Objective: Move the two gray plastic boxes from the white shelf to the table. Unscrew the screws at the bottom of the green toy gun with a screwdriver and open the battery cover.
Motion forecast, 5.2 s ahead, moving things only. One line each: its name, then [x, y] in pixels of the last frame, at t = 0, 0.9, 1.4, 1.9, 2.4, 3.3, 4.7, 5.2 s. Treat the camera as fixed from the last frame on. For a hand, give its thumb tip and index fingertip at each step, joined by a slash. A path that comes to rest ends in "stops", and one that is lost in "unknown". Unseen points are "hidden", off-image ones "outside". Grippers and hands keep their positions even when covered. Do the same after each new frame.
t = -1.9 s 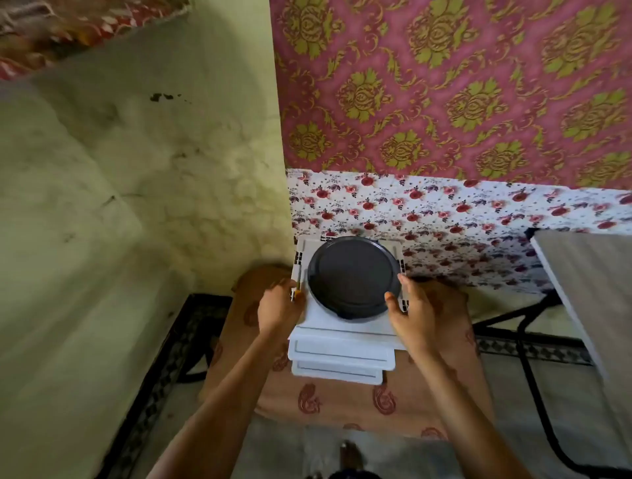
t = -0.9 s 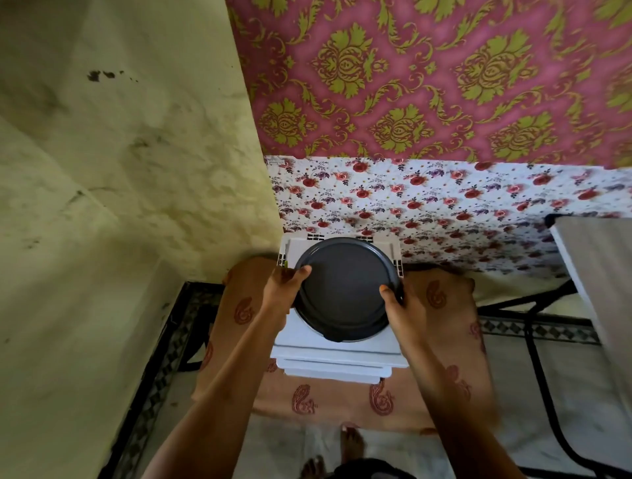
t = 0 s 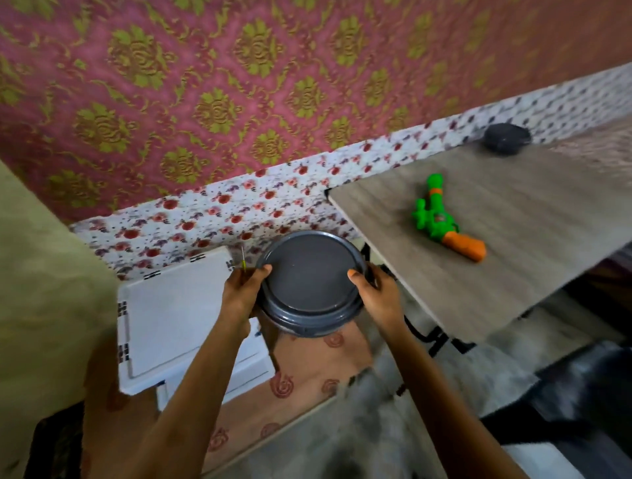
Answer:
round gray plastic box: [311, 282] [486, 242] [490, 207] [525, 169] [518, 153] [484, 145] [509, 163] [509, 163]
small yellow screwdriver: [244, 265] [423, 228] [435, 197] [481, 168] [476, 156] [452, 148] [512, 220] [461, 237]
left hand: [267, 264]/[265, 269] [446, 227]/[437, 236] [451, 197]/[446, 205] [491, 167]/[491, 171] [487, 159]/[487, 160] [460, 147]/[455, 149] [512, 227]/[513, 217] [471, 237]/[454, 240]
right hand: [348, 272]/[351, 269] [519, 235]/[514, 237] [518, 199]/[511, 200] [541, 162]/[536, 169] [535, 149]/[530, 153] [496, 146]/[490, 147] [538, 223]/[526, 206] [524, 242]/[508, 225]

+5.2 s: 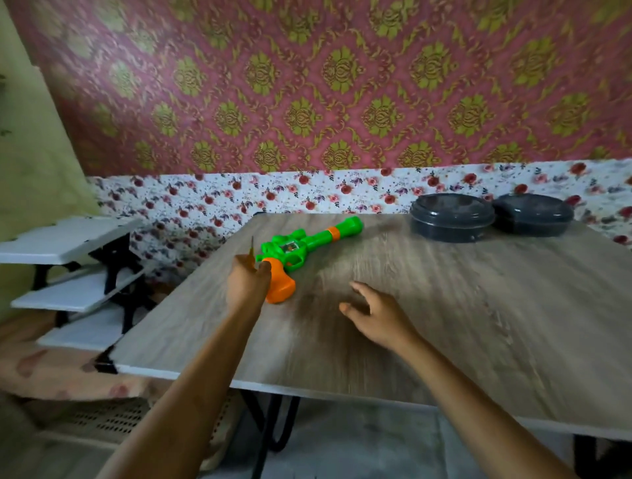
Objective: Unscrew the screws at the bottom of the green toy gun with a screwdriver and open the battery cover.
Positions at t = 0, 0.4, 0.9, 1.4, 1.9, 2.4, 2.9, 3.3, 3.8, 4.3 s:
small yellow screwdriver: [251, 254] [271, 258] [300, 263] [334, 269] [359, 250] [351, 257] [335, 245] [352, 248] [367, 252] [369, 252]
green and orange toy gun: [294, 247] [292, 245] [336, 260] [375, 238] [403, 229] [401, 237] [408, 227] [414, 227] stops
left hand: [263, 260]/[249, 258] [286, 258]/[269, 273] [329, 275]/[304, 289] [363, 274]/[344, 271] [378, 256]/[370, 255] [370, 260]/[362, 254] [333, 247]/[340, 253] [352, 242]/[338, 228] [369, 247]/[353, 225] [369, 248]/[354, 226]
right hand: [339, 302]/[348, 277] [313, 276]/[324, 261] [341, 279]/[351, 289] [379, 264]/[375, 266] [385, 259]/[389, 249] [376, 291]/[374, 264] [383, 279]/[383, 262] [388, 275]/[386, 263] stops

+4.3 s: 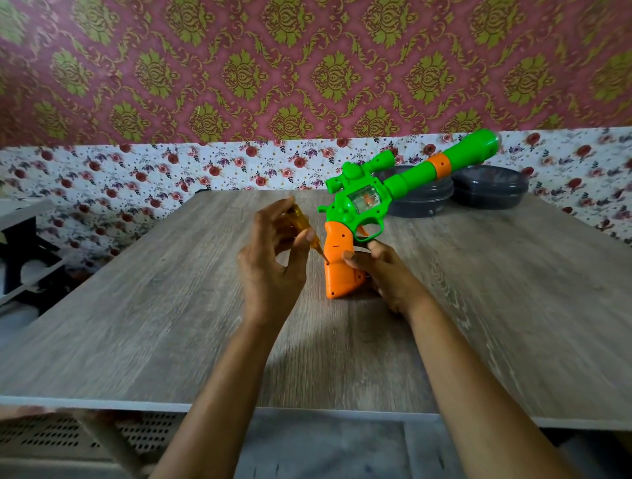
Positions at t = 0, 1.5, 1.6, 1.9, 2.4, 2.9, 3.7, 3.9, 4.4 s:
small yellow screwdriver: [306, 230] [316, 243] [317, 241] [321, 235] [312, 237] [311, 237] [318, 234] [321, 239] [310, 232]
left hand: [307, 225]/[287, 199] [329, 206]/[322, 192] [340, 220]/[331, 216] [316, 217]/[325, 192] [315, 212]/[308, 193] [314, 215]/[291, 209] [312, 216]/[309, 194] [316, 218]/[316, 198] [335, 224]/[326, 205]

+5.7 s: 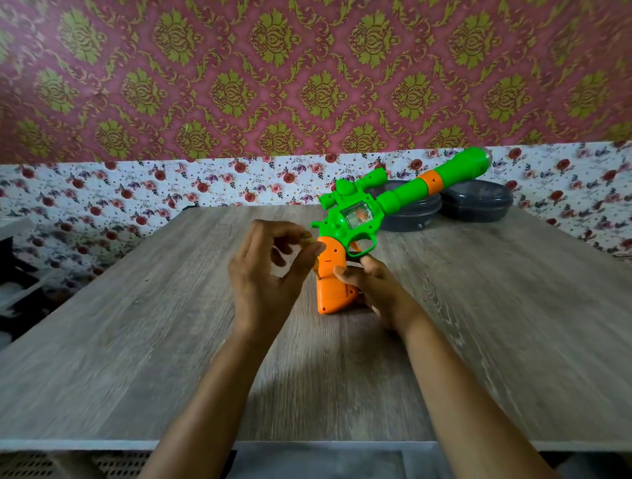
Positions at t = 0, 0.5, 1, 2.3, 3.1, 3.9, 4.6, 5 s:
small yellow screwdriver: [309, 247] [303, 254] [307, 241] [310, 251] [313, 247] [308, 263] stops
left hand: [318, 237]/[304, 225] [309, 234]/[290, 227] [315, 238]/[300, 219] [299, 234]/[298, 218] [306, 242]/[319, 210] [320, 241]/[314, 225] [331, 251]/[299, 244] [308, 236]/[310, 229]

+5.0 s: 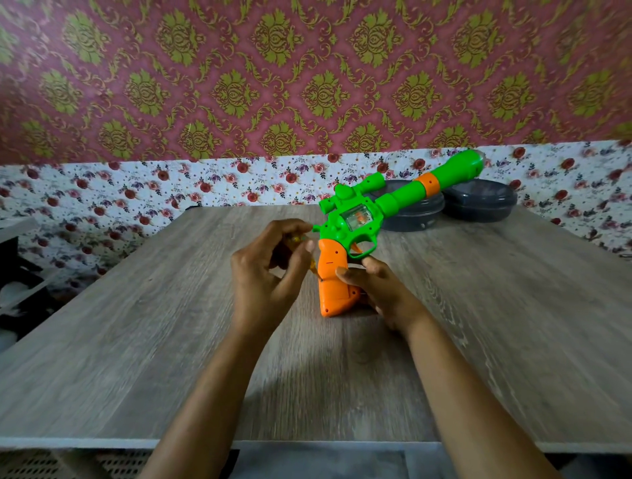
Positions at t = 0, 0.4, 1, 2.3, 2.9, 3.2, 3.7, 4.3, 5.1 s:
small yellow screwdriver: [309, 259] [314, 248] [311, 246] [308, 246] [298, 251] [311, 244] [302, 246] [304, 252] [306, 250]
left hand: [311, 235]/[313, 228] [323, 244]/[311, 222] [303, 235]/[304, 210] [314, 246]/[304, 226] [327, 244]/[293, 231] [312, 243]/[318, 216] [321, 241]/[290, 224] [297, 232]/[292, 218] [293, 231]/[302, 205]

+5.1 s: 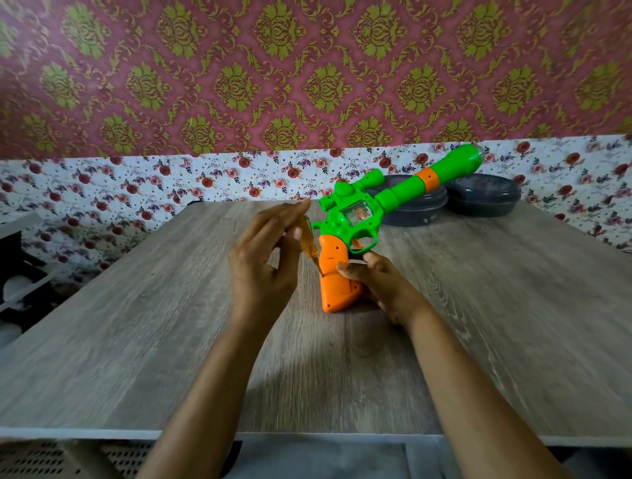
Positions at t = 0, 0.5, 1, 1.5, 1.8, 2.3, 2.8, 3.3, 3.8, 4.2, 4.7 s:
small yellow screwdriver: [308, 243] [303, 243] [308, 241] [305, 240] [310, 243] [283, 238] [292, 293] [307, 286] [310, 292] [309, 290] [261, 261]
green and orange toy gun: [358, 212] [358, 212] [359, 212] [358, 212] [358, 212] [357, 211] [357, 203] [270, 202] [253, 228] [279, 194] [305, 194]
left hand: [295, 224]/[304, 198] [320, 232]/[297, 218] [318, 232]/[299, 219] [320, 230]/[312, 212] [312, 237]/[313, 220] [274, 207]/[264, 211] [293, 259]/[308, 262] [306, 259]/[322, 257] [304, 260]/[317, 258] [308, 267]/[318, 260] [263, 279]/[252, 278]
right hand: [332, 266]/[333, 253] [337, 266]/[331, 253] [333, 266]/[332, 254] [336, 267]/[331, 254] [337, 267]/[330, 252] [335, 268]/[330, 253] [335, 261]/[335, 248] [312, 255]/[310, 231] [320, 275]/[307, 235] [315, 242]/[312, 219] [302, 258]/[305, 252]

